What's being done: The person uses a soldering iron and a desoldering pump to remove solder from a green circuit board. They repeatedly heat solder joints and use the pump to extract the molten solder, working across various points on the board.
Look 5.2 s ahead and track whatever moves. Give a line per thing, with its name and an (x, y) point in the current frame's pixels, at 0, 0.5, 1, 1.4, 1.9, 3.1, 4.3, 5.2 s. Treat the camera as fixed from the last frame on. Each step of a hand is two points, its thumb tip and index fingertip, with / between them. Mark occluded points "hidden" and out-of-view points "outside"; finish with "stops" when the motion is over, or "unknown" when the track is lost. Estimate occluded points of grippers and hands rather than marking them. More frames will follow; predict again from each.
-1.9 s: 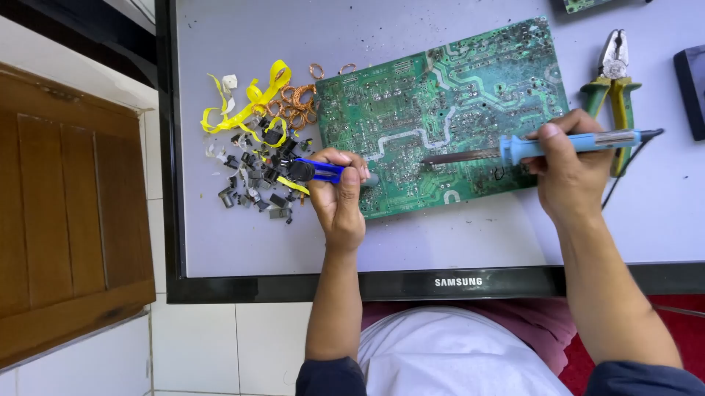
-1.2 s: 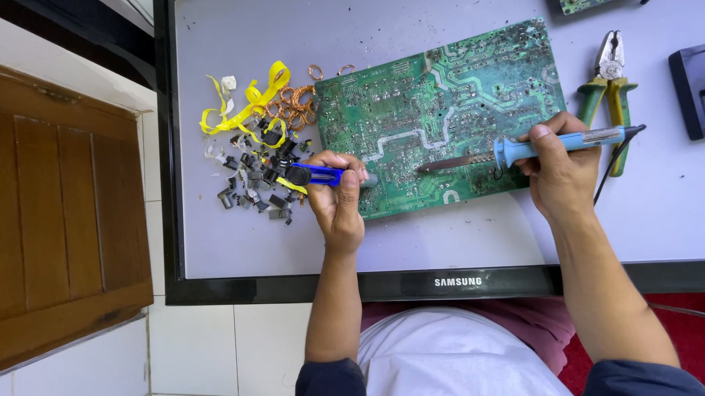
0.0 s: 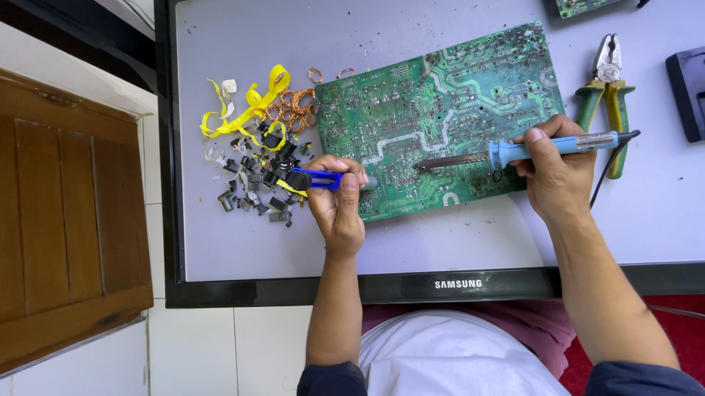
blue desoldering pump: (329, 180) (334, 191) (340, 179) (351, 168) (332, 171) (366, 147) (341, 142) (334, 145)
left hand: (348, 177)/(344, 172) (298, 212)/(357, 199) (334, 180)/(361, 189) (359, 170)/(374, 170) (338, 172)/(356, 173) (361, 144)/(384, 139) (364, 137)/(354, 128) (358, 140)/(350, 132)
right hand: (530, 128)/(535, 145) (533, 127)/(537, 144) (531, 125)/(538, 144) (530, 126)/(537, 142) (525, 133)/(532, 149) (534, 145)/(537, 151) (521, 145)/(519, 149) (523, 142)/(529, 151)

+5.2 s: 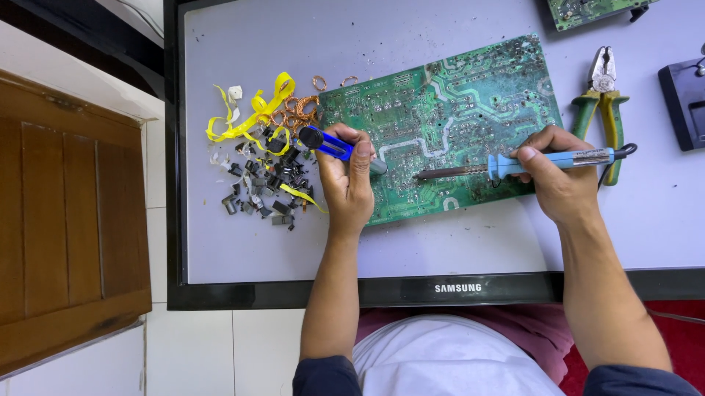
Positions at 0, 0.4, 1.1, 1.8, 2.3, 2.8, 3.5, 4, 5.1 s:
light blue soldering iron: (512, 166) (515, 164) (509, 155) (523, 154) (525, 158) (517, 160) (477, 98) (510, 166) (464, 129)
right hand: (522, 149)/(528, 158) (525, 144)/(534, 155) (524, 128)/(529, 155) (538, 128)/(544, 150) (541, 131)/(545, 155) (523, 138)/(540, 159) (473, 73)/(491, 97) (515, 145)/(524, 171) (452, 113)/(472, 137)

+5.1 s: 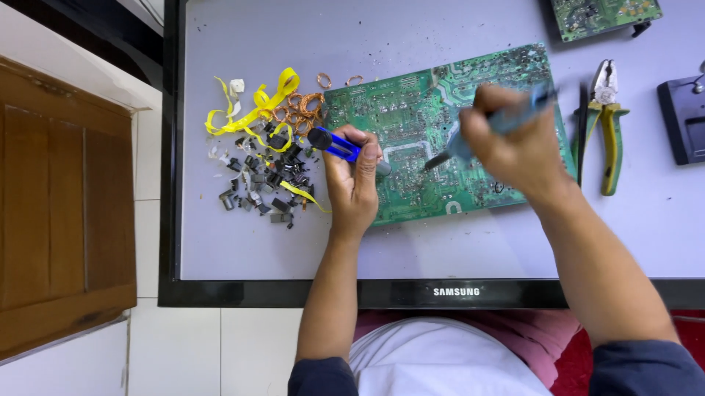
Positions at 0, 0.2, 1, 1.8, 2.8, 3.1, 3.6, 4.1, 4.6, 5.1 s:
light blue soldering iron: (474, 134) (492, 108) (532, 139) (526, 143) (513, 163) (496, 190) (532, 165) (528, 159) (542, 137) (539, 120)
right hand: (463, 118)/(482, 143) (490, 76)/(508, 100) (547, 107)/(557, 132) (541, 114)/(547, 137) (524, 137)/(534, 161) (497, 178)/(520, 196) (555, 139)/(556, 162) (545, 132)/(549, 158) (561, 120)/(566, 138) (561, 86)/(557, 110)

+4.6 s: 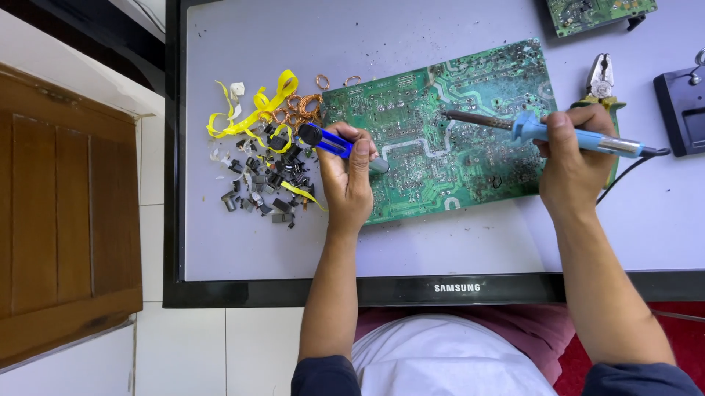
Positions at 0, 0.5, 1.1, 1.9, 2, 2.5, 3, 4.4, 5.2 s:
light blue soldering iron: (539, 130) (535, 113) (519, 87) (538, 130) (548, 131) (538, 131) (540, 132) (549, 125) (546, 122)
right hand: (557, 112)/(562, 131) (556, 79)/(552, 103) (525, 65)/(544, 60) (550, 109)/(581, 106) (560, 109)/(592, 106) (548, 114)/(582, 110) (555, 110)/(584, 108) (566, 116)/(591, 99) (566, 114)/(586, 95)

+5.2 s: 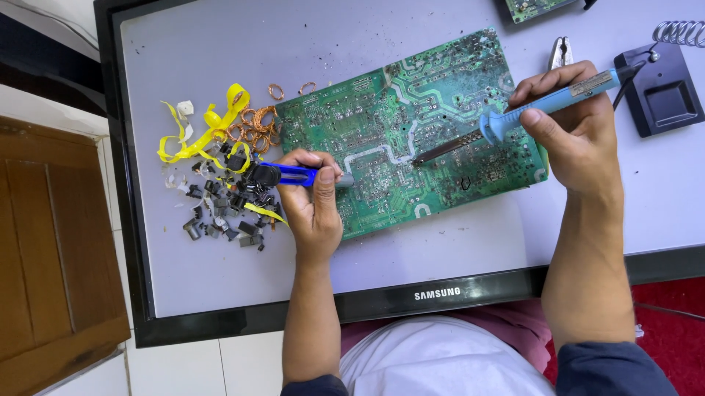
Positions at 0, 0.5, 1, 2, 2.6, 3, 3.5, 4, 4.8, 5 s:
light blue soldering iron: (507, 121) (498, 127) (497, 126) (497, 139) (448, 136) (424, 116) (486, 97) (487, 98) (494, 104) (493, 107)
left hand: (327, 170)/(316, 163) (327, 171)/(317, 164) (328, 170)/(318, 163) (327, 169)/(317, 163) (322, 165)/(312, 159) stops
right hand: (525, 112)/(545, 89) (516, 118)/(539, 96) (516, 112)/(540, 94) (517, 142)/(530, 125) (434, 144)/(455, 126) (401, 110)/(444, 118) (489, 83)/(496, 76) (485, 68)/(497, 76) (504, 74)/(517, 82) (506, 84)/(516, 84)

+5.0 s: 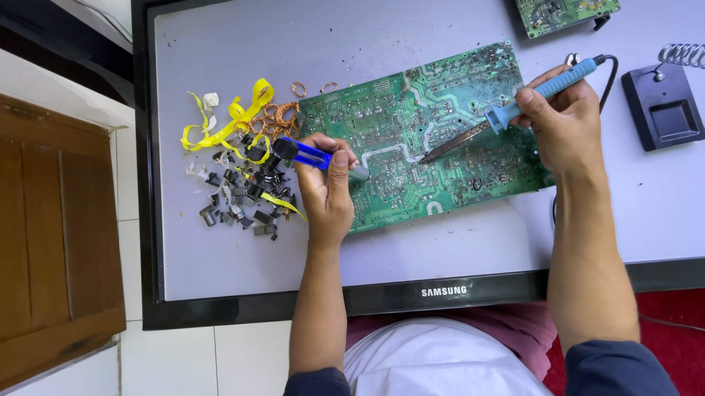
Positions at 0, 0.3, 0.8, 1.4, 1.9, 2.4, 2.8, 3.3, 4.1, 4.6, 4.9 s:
light blue soldering iron: (508, 113) (515, 114) (515, 118) (509, 122) (509, 121) (502, 137) (507, 121) (514, 120) (478, 127) (482, 132) (481, 134)
right hand: (521, 91)/(530, 93) (532, 90)/(543, 90) (531, 98)/(544, 91) (524, 100)/(537, 97) (524, 103)/(539, 97) (515, 141)/(524, 125) (517, 103)/(534, 106) (528, 109)/(532, 101) (485, 120)/(497, 107) (493, 122)/(502, 111) (492, 125)/(501, 112)

